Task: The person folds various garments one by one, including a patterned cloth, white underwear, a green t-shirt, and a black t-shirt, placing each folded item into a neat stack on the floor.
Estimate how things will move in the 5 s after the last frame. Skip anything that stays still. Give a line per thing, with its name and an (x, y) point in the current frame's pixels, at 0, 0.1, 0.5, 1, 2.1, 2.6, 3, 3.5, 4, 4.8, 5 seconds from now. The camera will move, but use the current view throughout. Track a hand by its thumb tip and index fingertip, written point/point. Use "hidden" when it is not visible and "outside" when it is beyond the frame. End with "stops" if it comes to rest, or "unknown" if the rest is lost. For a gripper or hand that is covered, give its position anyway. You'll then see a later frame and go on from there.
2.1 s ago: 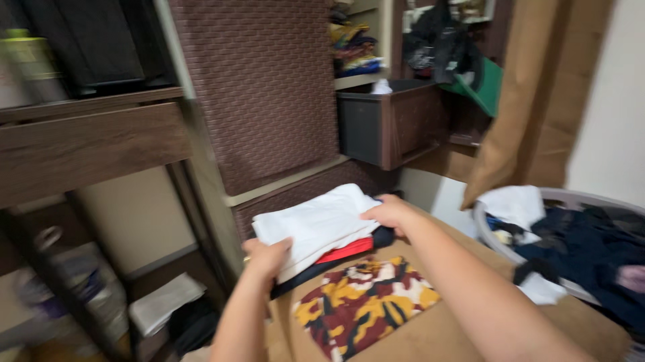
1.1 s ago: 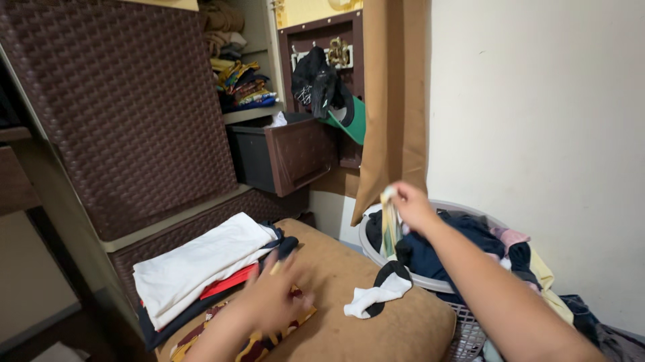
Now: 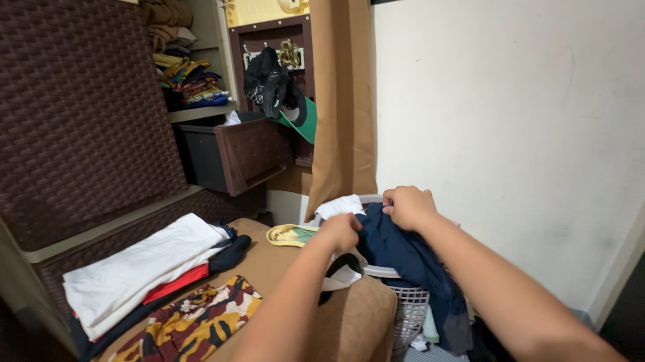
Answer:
green and yellow Winnie t-shirt: (294, 235) (294, 235) (348, 226) (348, 153) (317, 160) (357, 266) (348, 279) (358, 262) (358, 255) (381, 254) (348, 256)
navy blue garment: (408, 256) (407, 258) (441, 294) stops
left hand: (350, 238)/(358, 229) (353, 249)/(360, 238) (345, 176)/(342, 180) (353, 158)/(337, 106) (188, 123)/(198, 129) (337, 206)/(347, 220) (343, 241)/(354, 225) (315, 201)/(328, 199) (263, 204)/(260, 202) (322, 182)/(344, 191) (307, 187)/(331, 196)
right hand: (389, 211)/(389, 208) (390, 216)/(381, 210) (362, 254)/(362, 221) (369, 85)/(360, 85) (418, 14)/(405, 6) (367, 172)/(378, 156) (365, 246)/(362, 248) (406, 227)/(393, 228) (428, 233)/(422, 225) (388, 236)/(388, 233) (384, 243)/(377, 245)

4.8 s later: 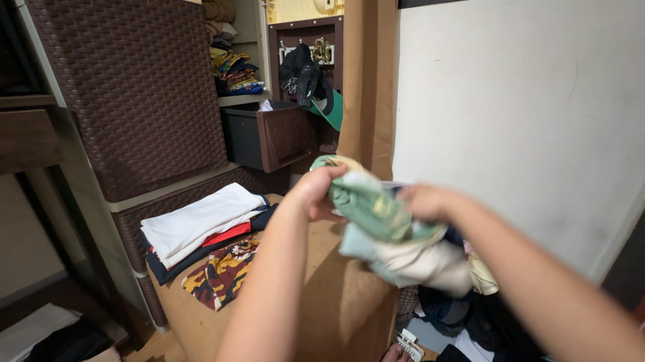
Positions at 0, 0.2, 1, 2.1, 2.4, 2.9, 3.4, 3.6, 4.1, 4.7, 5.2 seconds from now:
green and yellow Winnie t-shirt: (388, 226) (360, 226) (365, 233) (329, 233) (361, 230) (334, 242) (334, 210) (344, 174) (335, 244) (349, 239) (353, 252)
left hand: (342, 164)/(359, 174) (330, 166)/(349, 176) (343, 160)/(352, 164) (295, 165)/(322, 169) (306, 243)/(304, 233) (299, 185)/(313, 173) (274, 170)/(282, 164) (310, 211)/(300, 198) (315, 191)/(322, 194) (272, 178)/(286, 174) (322, 227)/(329, 212)
right hand: (394, 216)/(394, 214) (390, 223)/(384, 225) (388, 233)/(385, 227) (348, 229)/(334, 183) (394, 130)/(373, 131) (332, 212)/(324, 209) (367, 172)/(354, 164) (454, 18)/(445, 16) (333, 226)/(332, 212) (376, 195)/(369, 166) (335, 191)/(334, 189)

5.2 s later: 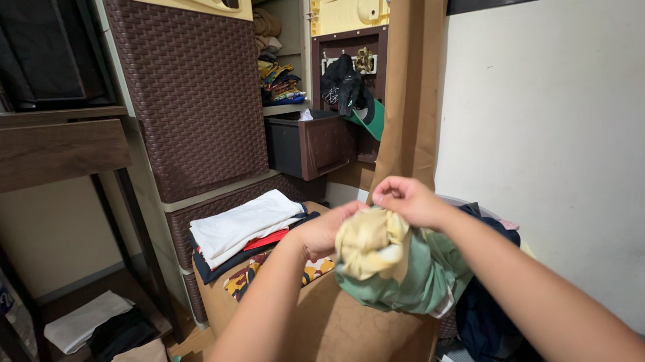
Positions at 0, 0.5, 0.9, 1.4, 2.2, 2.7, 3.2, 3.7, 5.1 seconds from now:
green and yellow Winnie t-shirt: (398, 261) (376, 281) (355, 224) (356, 114) (404, 74) (367, 131) (367, 140) (410, 198) (378, 200)
left hand: (367, 234)/(374, 220) (333, 210)/(317, 224) (260, 166)/(263, 156) outside (174, 1)/outside outside (152, 44)/(195, 46) (294, 95)/(299, 103) (220, 105)/(239, 116)
right hand: (378, 199)/(377, 197) (373, 254)/(371, 252) (412, 142)/(419, 138) outside outside outside (530, 24)/outside (508, 106)/(497, 115) (483, 96)/(466, 103)

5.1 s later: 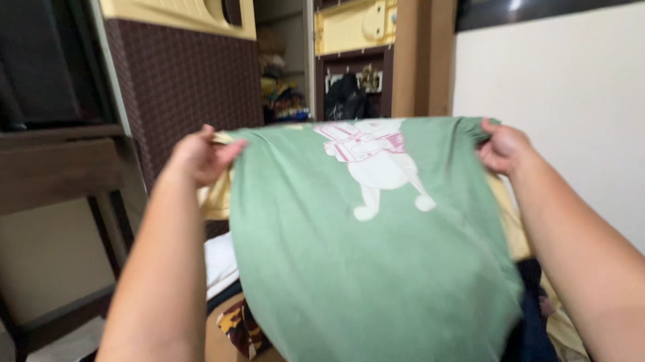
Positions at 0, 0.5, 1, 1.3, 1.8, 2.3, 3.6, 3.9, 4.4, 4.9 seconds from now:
green and yellow Winnie t-shirt: (373, 226) (354, 286) (344, 273) (336, 272) (337, 291) (343, 290) (354, 237) (353, 245) (328, 264) (354, 243)
left hand: (206, 126)/(226, 137) (325, 340)/(329, 330) (314, 280)/(306, 277) (314, 278)/(306, 275) (235, 281)/(232, 287) (312, 332)/(309, 309) (203, 195)/(202, 197) (221, 233)/(229, 212) (278, 249)/(282, 247) (261, 216)/(256, 217)
right hand: (482, 117)/(464, 124) (449, 327)/(423, 294) (394, 281)/(391, 269) (394, 264)/(392, 263) (429, 255)/(424, 257) (364, 344)/(357, 330) (523, 249)/(510, 204) (494, 229)/(476, 223) (367, 265)/(351, 256) (465, 228)/(469, 231)

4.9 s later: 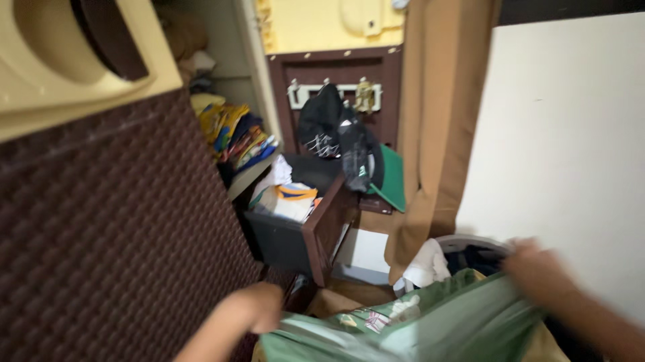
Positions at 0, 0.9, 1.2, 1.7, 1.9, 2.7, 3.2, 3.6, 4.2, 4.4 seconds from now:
green and yellow Winnie t-shirt: (403, 327) (458, 170) (440, 270) (391, 220) (430, 91) outside outside outside (407, 244) (396, 257)
right hand: (517, 272)/(520, 272) outside outside outside outside outside (495, 342)/(510, 331) (493, 340)/(511, 353) (627, 94)/(597, 102) (623, 61)/(602, 68)

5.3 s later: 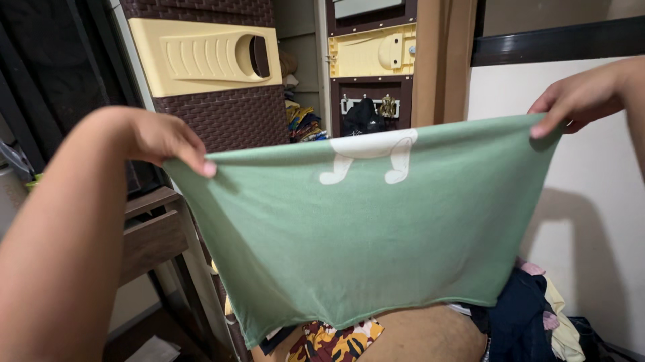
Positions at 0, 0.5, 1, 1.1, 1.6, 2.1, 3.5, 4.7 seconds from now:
green and yellow Winnie t-shirt: (368, 221) (340, 238) (366, 353) (368, 359) (374, 348) (371, 326) (395, 231) (376, 333)
left hand: (218, 165)/(208, 169) (140, 269)/(120, 269) outside outside (364, 285)/(357, 271) (328, 220)/(327, 212) (261, 234)/(261, 225) (295, 301)/(286, 302)
right hand: (527, 130)/(527, 133) (527, 158)/(517, 151) outside outside outside outside/(491, 354) (607, 251)/(623, 250) (467, 321)/(475, 325)

